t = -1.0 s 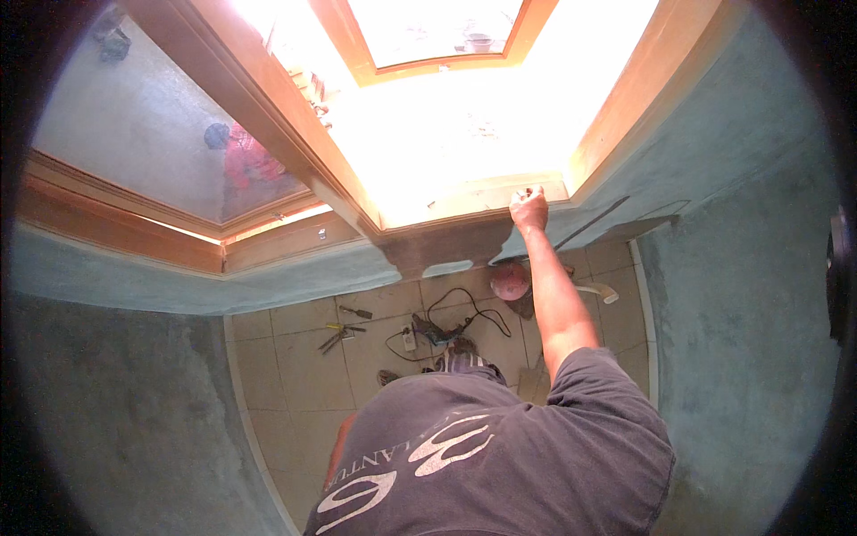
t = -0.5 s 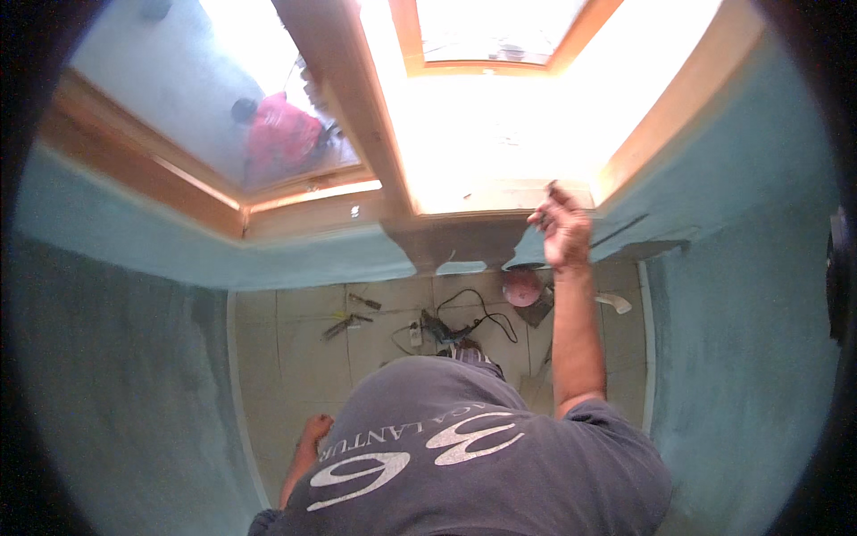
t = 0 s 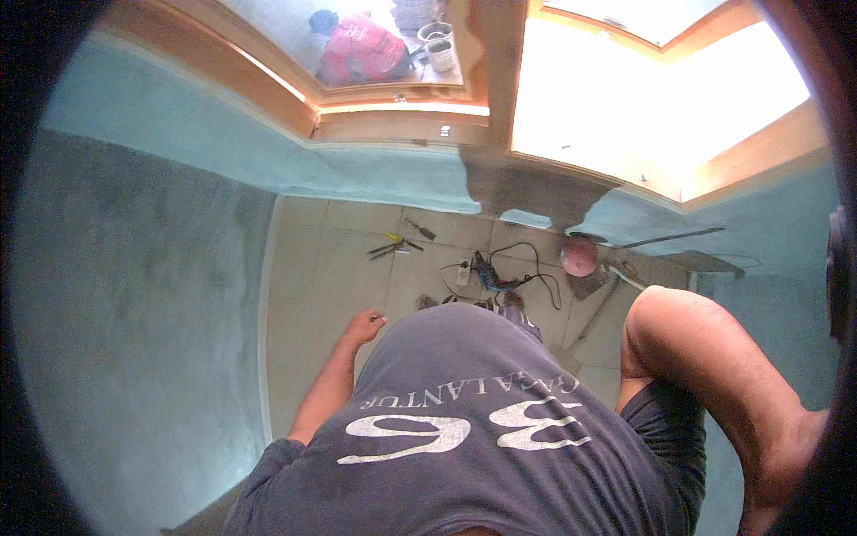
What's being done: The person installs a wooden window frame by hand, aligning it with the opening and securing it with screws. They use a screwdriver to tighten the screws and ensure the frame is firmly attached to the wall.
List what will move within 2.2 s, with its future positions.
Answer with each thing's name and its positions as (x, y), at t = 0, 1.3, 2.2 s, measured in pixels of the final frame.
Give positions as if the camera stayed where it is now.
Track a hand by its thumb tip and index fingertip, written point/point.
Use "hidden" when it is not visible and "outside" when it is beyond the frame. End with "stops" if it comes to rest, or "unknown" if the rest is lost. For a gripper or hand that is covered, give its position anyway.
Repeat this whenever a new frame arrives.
left hand: (385, 320)/(381, 317) (389, 320)/(384, 318) (425, 362)/(407, 359)

